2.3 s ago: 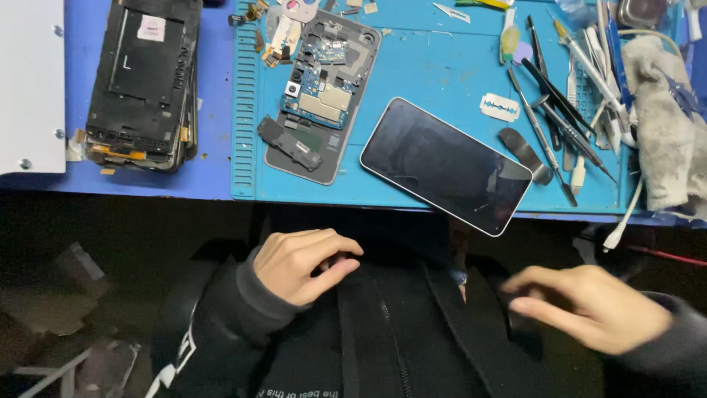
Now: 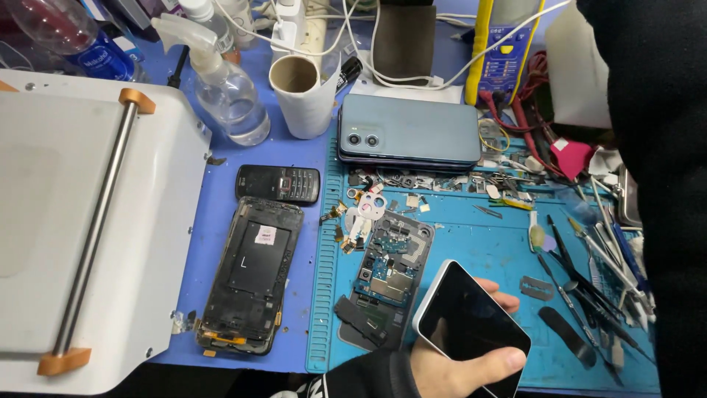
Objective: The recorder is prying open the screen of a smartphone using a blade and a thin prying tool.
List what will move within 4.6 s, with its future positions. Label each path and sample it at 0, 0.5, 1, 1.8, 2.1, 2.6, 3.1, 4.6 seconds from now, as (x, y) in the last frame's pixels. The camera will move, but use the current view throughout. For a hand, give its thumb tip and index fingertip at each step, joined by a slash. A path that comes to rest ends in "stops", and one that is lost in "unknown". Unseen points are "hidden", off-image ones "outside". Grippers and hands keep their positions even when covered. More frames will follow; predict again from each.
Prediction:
white-edged smartphone with black screen: (472, 329) (461, 326) (407, 338) (417, 300) (422, 299) (426, 301) (414, 299) (439, 305)
double-edge razor blade: (536, 289) (536, 289) (536, 289) (513, 278) (511, 273) (524, 295) (462, 269) (462, 258)
left hand: (514, 357)/(493, 289) (486, 325)/(481, 285) (316, 342)/(435, 292) (344, 306)/(437, 272) (351, 312)/(443, 268) (351, 317)/(435, 248) (333, 319)/(407, 240) (382, 322)/(437, 251)

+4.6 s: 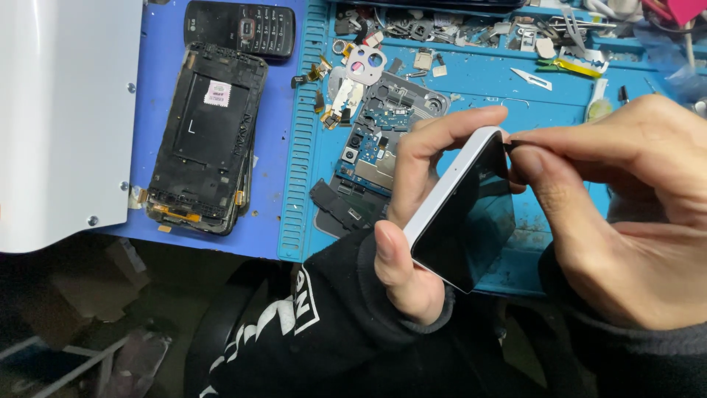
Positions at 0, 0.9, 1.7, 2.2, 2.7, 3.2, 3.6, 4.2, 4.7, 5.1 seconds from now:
white-edged smartphone with black screen: (464, 208) (476, 238) (465, 216) (472, 200) (475, 194) (470, 191) (468, 189) (460, 187) (458, 190) (458, 201)
double-edge razor blade: (511, 146) (506, 155) (508, 153) (510, 163) (514, 184) (517, 201) (518, 208) (514, 211) (513, 216) (517, 221)
left hand: (376, 225)/(476, 132) (352, 249)/(485, 120) (358, 238)/(481, 126) (366, 222)/(481, 119) (367, 202)/(473, 121) (359, 186)/(466, 118) (353, 190)/(462, 119) (339, 183)/(453, 120) (350, 170)/(445, 108) (349, 173)/(452, 115)
right hand: (524, 152)/(529, 132) (521, 173)/(530, 139) (522, 164)/(530, 145) (530, 171)/(538, 160) (530, 194)/(537, 181) (530, 211)/(536, 198) (530, 219)/(534, 207) (526, 221)/(530, 213) (524, 227)/(528, 218) (528, 232)/(537, 224)

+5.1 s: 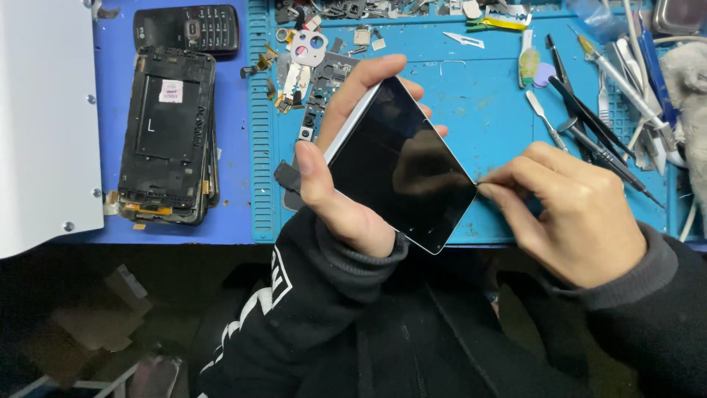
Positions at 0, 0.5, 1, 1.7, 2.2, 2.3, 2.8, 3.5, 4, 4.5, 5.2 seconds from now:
white-edged smartphone with black screen: (401, 165) (388, 166) (399, 168) (393, 160) (398, 162) (399, 163) (403, 171) (403, 182) (408, 185) stops
double-edge razor blade: (478, 184) (472, 177) (463, 167) (444, 80) (440, 85) (440, 85) (434, 89) (433, 89) (438, 93) (444, 108) (452, 123)
left hand: (285, 149)/(387, 86) (279, 158)/(384, 77) (288, 157)/(399, 82) (286, 159)/(414, 71) (293, 167)/(423, 86) (295, 168)/(424, 84) (303, 172)/(420, 84) (300, 173)/(416, 62) (305, 177)/(426, 80) (307, 179)/(428, 83) (306, 172)/(427, 79)
right hand: (488, 191)/(494, 183) (456, 187)/(457, 182) (483, 168)/(484, 155) (457, 75)/(471, 58) (450, 78)/(467, 62) (449, 83)/(467, 65) (444, 90)/(459, 69) (447, 109)/(448, 77) (449, 110)/(452, 83) (459, 119)/(465, 99) (467, 137)/(470, 117)

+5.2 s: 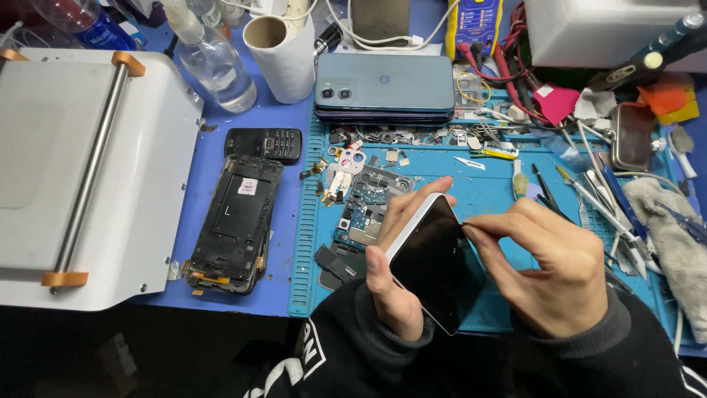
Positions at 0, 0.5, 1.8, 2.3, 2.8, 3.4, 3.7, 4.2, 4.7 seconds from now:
white-edged smartphone with black screen: (436, 263) (433, 252) (435, 239) (436, 239) (439, 241) (425, 253) (423, 255) (428, 258) (428, 246)
double-edge razor blade: (464, 223) (469, 237) (484, 260) (487, 264) (489, 270) (480, 267) (480, 271) (477, 261) (479, 259)
left hand: (366, 248)/(446, 193) (361, 245)/(445, 203) (365, 238)/(443, 204) (363, 238)/(441, 208) (376, 245)/(450, 202) (345, 219)/(415, 169) (352, 212)/(411, 174) (356, 213)/(415, 178) (355, 213)/(421, 181)
right hand: (475, 234)/(477, 220) (480, 244)/(480, 232) (491, 268)/(494, 258) (495, 274)/(499, 265) (495, 278)/(498, 269) (487, 275)/(492, 260) (488, 278)/(490, 268) (486, 268)/(488, 258) (488, 262)/(491, 256)

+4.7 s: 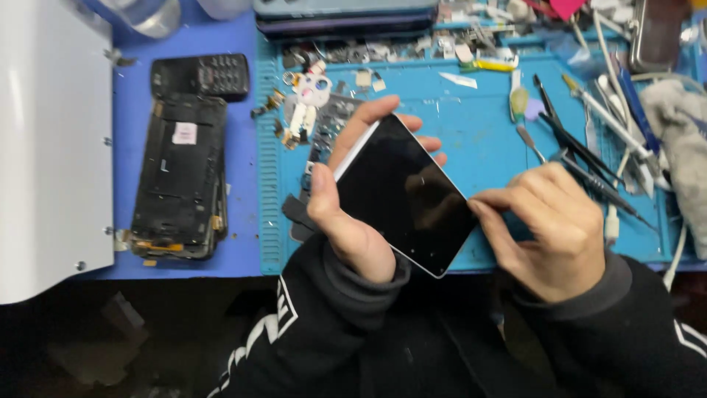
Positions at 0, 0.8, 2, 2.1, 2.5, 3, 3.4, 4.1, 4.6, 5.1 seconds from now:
white-edged smartphone with black screen: (405, 195) (408, 191) (407, 198) (406, 198) (414, 202) (412, 207) (418, 219) (418, 220) (421, 202) (421, 196)
double-edge razor blade: (471, 199) (468, 200) (438, 162) (435, 156) (427, 139) (419, 131) (423, 123) (441, 164) (458, 185) (472, 203)
left hand: (305, 161)/(394, 107) (318, 159)/(391, 112) (332, 161)/(403, 121) (334, 166)/(403, 122) (343, 173)/(409, 126) (342, 175)/(408, 125) (347, 175)/(415, 118) (319, 175)/(411, 123) (330, 178)/(411, 127) (327, 178)/(411, 127)
right hand: (481, 201)/(484, 195) (479, 204)/(482, 198) (452, 163)/(455, 159) (449, 158)/(453, 154) (441, 139)/(446, 141) (430, 129)/(436, 124) (439, 125)/(447, 124) (453, 167)/(460, 160) (468, 187)/(475, 183) (480, 207)/(486, 199)

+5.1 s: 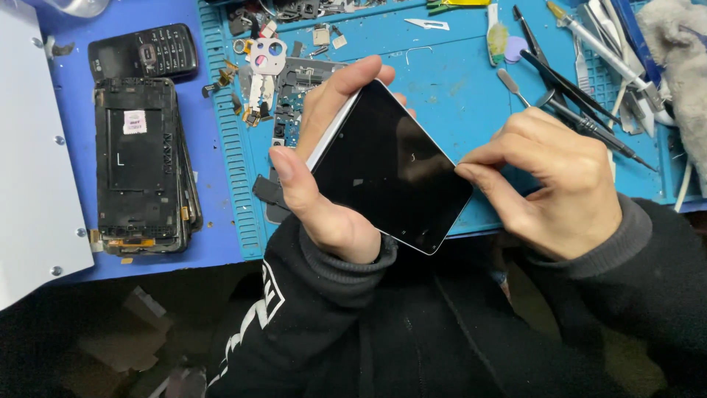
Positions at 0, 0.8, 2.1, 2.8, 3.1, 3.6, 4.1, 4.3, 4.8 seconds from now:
white-edged smartphone with black screen: (391, 166) (386, 163) (380, 175) (385, 200) (383, 199) (380, 192) (387, 167) (387, 164) (384, 161)
double-edge razor blade: (457, 166) (468, 181) (418, 130) (462, 129) (461, 135) (474, 162) (475, 177) (470, 183) (468, 183)
left hand: (270, 159)/(375, 84) (265, 159)/(369, 92) (277, 141)/(365, 79) (264, 150)/(364, 77) (260, 150)/(362, 77) (262, 150)/(357, 77) (275, 147)/(354, 95) stops
right hand: (466, 169)/(473, 159) (477, 185)/(483, 177) (435, 129)/(439, 125) (472, 136)/(476, 118) (472, 144)/(471, 127) (482, 173)/(484, 148) (484, 178)/(486, 171) (480, 186)/(483, 177) (476, 185)/(479, 179)

